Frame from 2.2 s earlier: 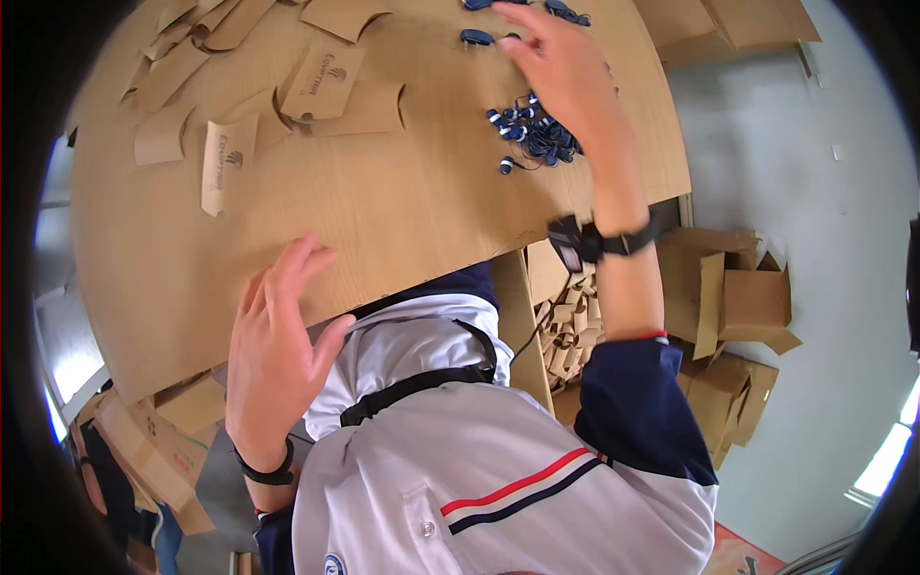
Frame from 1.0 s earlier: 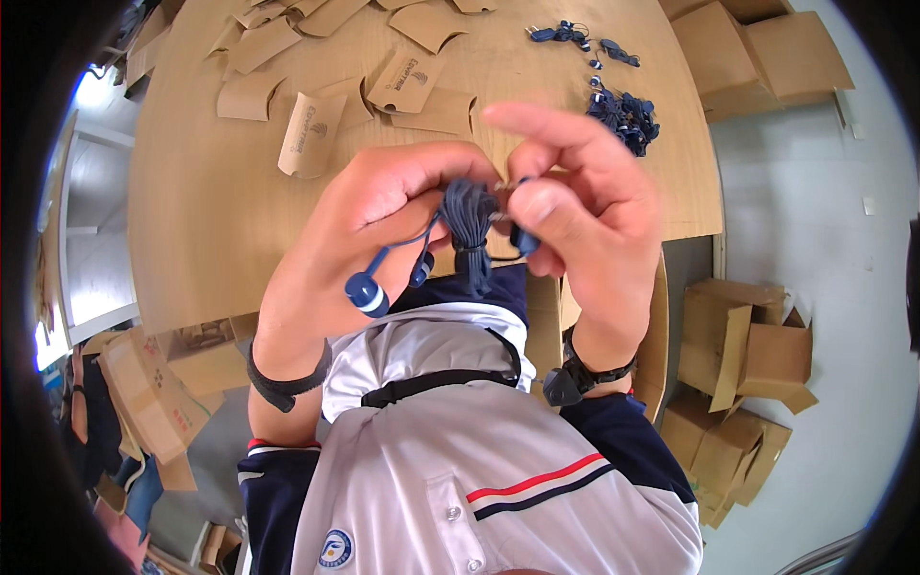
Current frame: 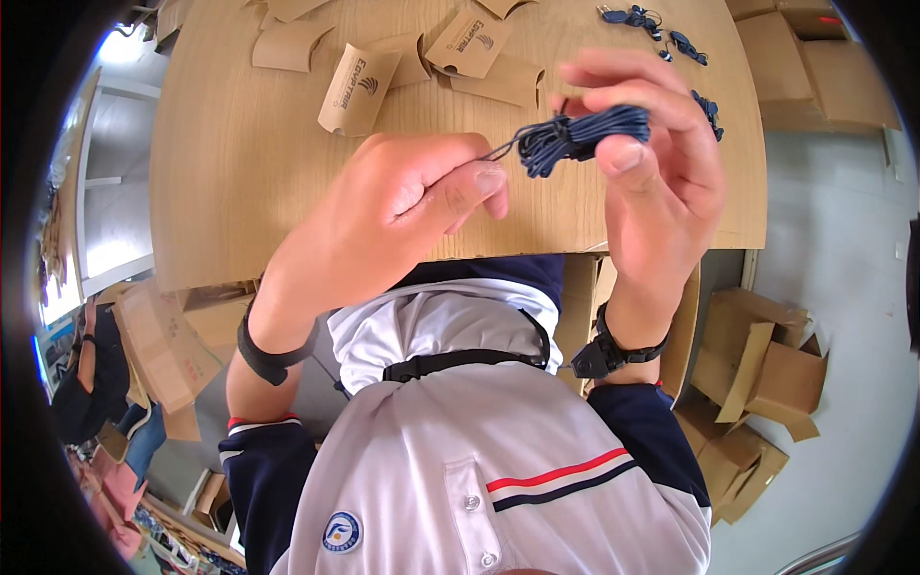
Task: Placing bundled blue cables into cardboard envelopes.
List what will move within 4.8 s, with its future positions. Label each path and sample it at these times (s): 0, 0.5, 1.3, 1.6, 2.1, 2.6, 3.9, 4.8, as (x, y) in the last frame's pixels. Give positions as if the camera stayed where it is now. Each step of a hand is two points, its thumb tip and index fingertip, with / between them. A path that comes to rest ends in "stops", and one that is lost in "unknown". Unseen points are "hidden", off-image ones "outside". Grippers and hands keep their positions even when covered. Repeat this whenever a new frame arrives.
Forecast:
bundled blue earphone cable: (578, 137) (616, 92) (627, 181) (493, 190) hidden hidden hidden hidden
brown cardboard envelope: (356, 89) (372, 105) (505, 191) (475, 205) (469, 239) (385, 164) (505, 145) (526, 254)
left hand: (499, 168)/(484, 198) (315, 108)/(366, 71) (562, 225)/(568, 157) (538, 222)/(540, 186) (499, 258)/(502, 226) (404, 129)/(478, 130) (429, 222)/(438, 188) (520, 257)/(534, 145)
right hand: (581, 141)/(580, 89) (622, 84)/(637, 42) (731, 257)/(781, 112) (547, 213)/(496, 156) (496, 240)/(469, 220) (501, 227)/(518, 159) (530, 108)/(446, 116) (450, 267)/(454, 217)

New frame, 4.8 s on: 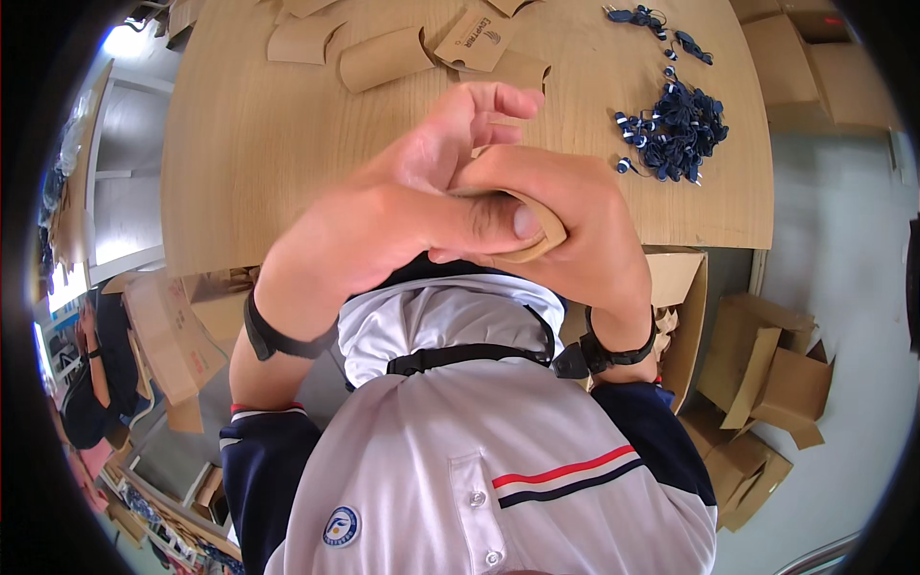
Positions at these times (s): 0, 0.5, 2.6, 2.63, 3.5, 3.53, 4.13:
brown cardboard envelope: (529, 230) (578, 110) (540, 189) (550, 197) (640, 270) (636, 267) hidden
left hand: (521, 226)/(536, 126) (532, 191)/(540, 174) (491, 154)/(522, 161) (495, 164)/(523, 168) (578, 295)/(641, 244) (581, 300)/(648, 218) outside
right hand: (454, 242)/(457, 191) (538, 158)/(540, 92) (506, 209)/(504, 162) (510, 228)/(507, 181) (686, 284)/(580, 173) (678, 275)/(619, 191) (737, 248)/(756, 237)

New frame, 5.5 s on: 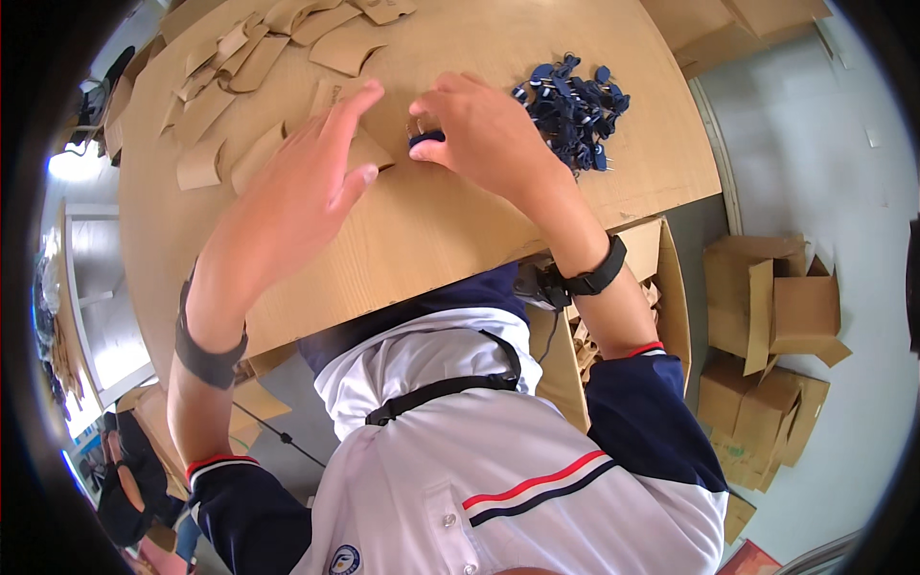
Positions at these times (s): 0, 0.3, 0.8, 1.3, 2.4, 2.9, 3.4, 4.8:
bundled blue earphone cable: (428, 139) (461, 113) (480, 233) (432, 197) (504, 136) (539, 82) (607, 107) (383, 261)
brown cardboard envelope: (256, 155) (256, 155) (256, 155) (256, 155) (256, 155) (318, 206) (438, 295) (332, 292)
left hand: (360, 164)/(376, 84) (343, 245)/(347, 162) (446, 307)/(462, 244) (385, 256)/(400, 247) (307, 178)/(290, 147) (257, 219)/(240, 197) (471, 296)/(474, 256) (402, 301)/(412, 256)
right hand: (425, 133)/(429, 105) (432, 118)/(431, 99) (500, 256)/(491, 185) (502, 249)/(501, 139) (465, 153)/(468, 116) (483, 104)/(488, 49) (529, 252)/(498, 53) (380, 275)/(350, 262)

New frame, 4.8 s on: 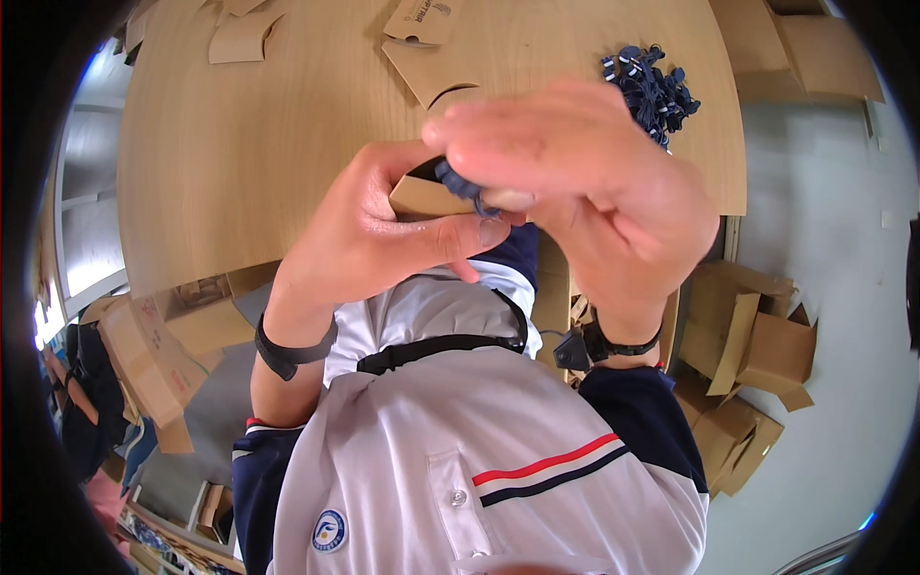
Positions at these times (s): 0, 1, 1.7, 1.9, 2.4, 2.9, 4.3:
bundled blue earphone cable: (463, 181) (442, 178) hidden hidden hidden hidden hidden
brown cardboard envelope: (428, 193) (417, 208) (390, 200) (348, 142) (444, 24) (484, 111) (524, 170)
left hand: (503, 225)/(506, 183) (484, 247)/(489, 221) (441, 227)/(456, 189) (372, 124)/(433, 100) (449, 110)/(445, 32) (430, 261)/(463, 248) (495, 194)/(442, 61)
right hand: (509, 185)/(487, 158) (458, 222)/(445, 167) (435, 219)/(408, 179) (451, 187)/(472, 105) (482, 122)/(506, 75) (469, 184)/(414, 81) (456, 234)/(448, 169)

